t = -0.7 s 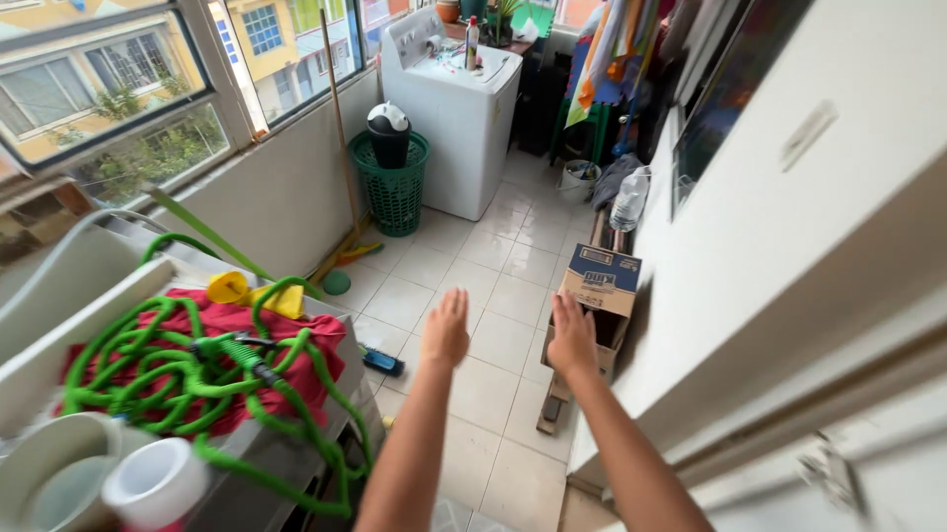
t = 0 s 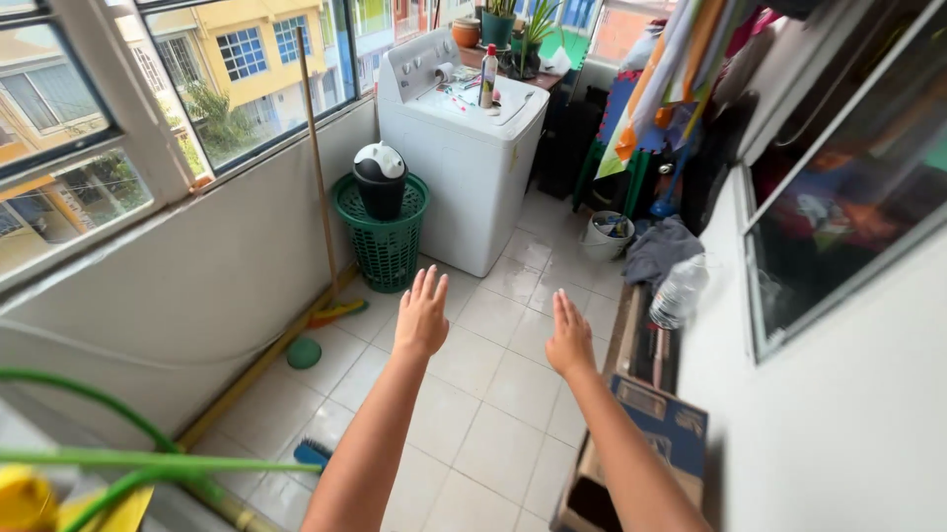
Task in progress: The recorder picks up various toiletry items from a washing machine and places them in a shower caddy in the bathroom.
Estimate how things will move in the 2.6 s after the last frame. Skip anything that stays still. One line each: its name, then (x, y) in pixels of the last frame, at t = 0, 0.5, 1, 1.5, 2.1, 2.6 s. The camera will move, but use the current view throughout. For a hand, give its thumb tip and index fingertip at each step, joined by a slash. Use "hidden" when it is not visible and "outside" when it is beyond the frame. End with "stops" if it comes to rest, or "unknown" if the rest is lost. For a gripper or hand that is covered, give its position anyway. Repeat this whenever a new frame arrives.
bottle with red cap: (488, 78) (488, 78) (488, 78) (488, 78) (489, 79) (462, 68)
left hand: (436, 312)/(441, 272) (477, 208)/(477, 180) (481, 146)/(479, 124) (484, 116)/(479, 99) (494, 90)/(481, 79) (470, 75)/(457, 72)
right hand: (555, 331)/(558, 290) (562, 228)/(564, 198) (550, 158)/(550, 133) (533, 114)/(535, 93) (498, 97)/(494, 81) (467, 78)/(463, 67)

